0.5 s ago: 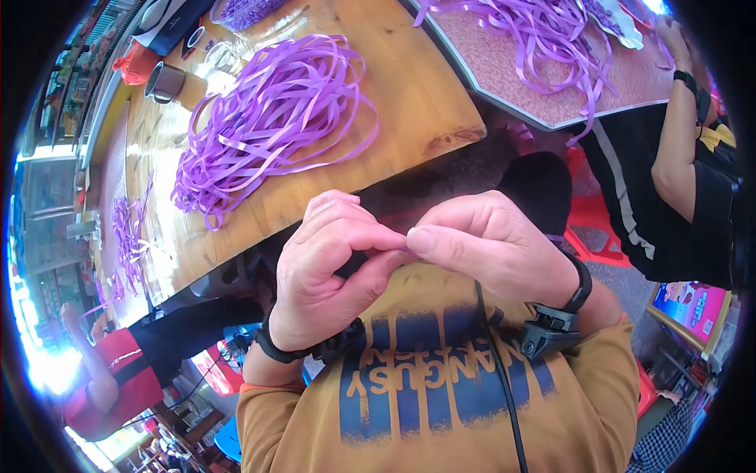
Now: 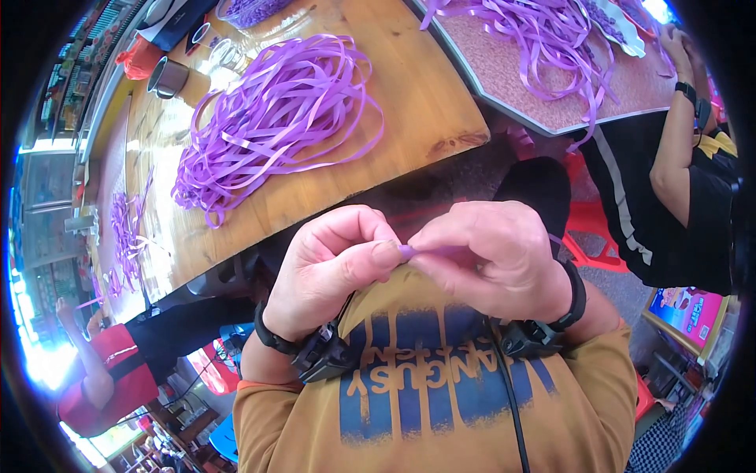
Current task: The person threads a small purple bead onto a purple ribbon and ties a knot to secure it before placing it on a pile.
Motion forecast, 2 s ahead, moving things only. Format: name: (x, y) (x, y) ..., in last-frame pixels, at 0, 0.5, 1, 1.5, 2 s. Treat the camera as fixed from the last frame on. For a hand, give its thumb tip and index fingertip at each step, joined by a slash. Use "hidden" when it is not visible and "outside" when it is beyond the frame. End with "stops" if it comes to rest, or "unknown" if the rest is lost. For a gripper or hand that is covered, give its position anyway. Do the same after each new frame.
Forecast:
single purple ribbon strand: (411, 251) (415, 245) (419, 223) (426, 248) (419, 244)
left hand: (388, 248)/(393, 253) (403, 252)/(401, 237) (399, 216)/(397, 211) (415, 257)/(415, 251) (413, 249)/(422, 241)
right hand: (422, 257)/(422, 244) (430, 246)/(432, 237) (428, 234)/(429, 220) (437, 249)/(437, 235) (447, 252)/(432, 241)

